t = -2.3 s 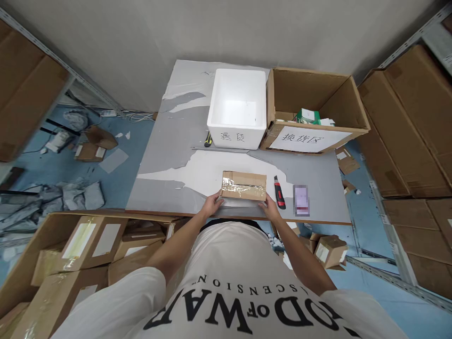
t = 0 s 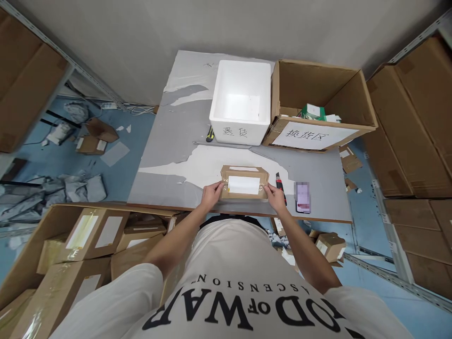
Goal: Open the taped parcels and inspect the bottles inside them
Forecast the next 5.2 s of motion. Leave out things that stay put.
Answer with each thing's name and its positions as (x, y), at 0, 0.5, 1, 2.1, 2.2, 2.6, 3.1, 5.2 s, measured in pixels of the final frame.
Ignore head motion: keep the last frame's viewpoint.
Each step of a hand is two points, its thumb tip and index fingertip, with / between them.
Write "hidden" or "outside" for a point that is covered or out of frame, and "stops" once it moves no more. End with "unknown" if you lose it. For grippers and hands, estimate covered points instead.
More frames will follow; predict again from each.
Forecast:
red and black utility knife: (280, 186) (280, 186) (279, 184) (232, 170) (231, 172) (239, 173) (277, 180) hidden
left hand: (223, 185)/(224, 184) (226, 178)/(225, 178) (228, 183)/(221, 175) (240, 200)/(243, 185) (241, 201)/(243, 185) (240, 203)/(243, 185) (241, 203)/(243, 186) (239, 191)/(237, 164)
right hand: (265, 187)/(263, 185) (262, 179)/(261, 182) (276, 185)/(277, 184) (246, 179)/(235, 170) (246, 179)/(233, 172) (253, 178)/(237, 174) (288, 183)/(269, 179) unknown

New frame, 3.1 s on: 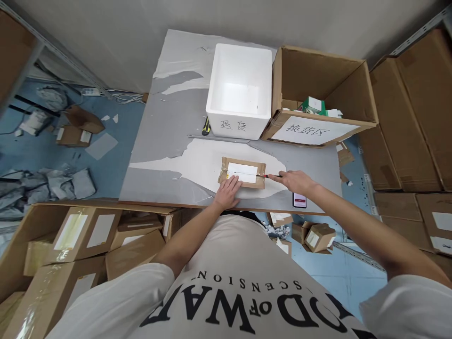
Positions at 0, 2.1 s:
left hand: (239, 200)/(241, 182) (237, 188)/(234, 160)

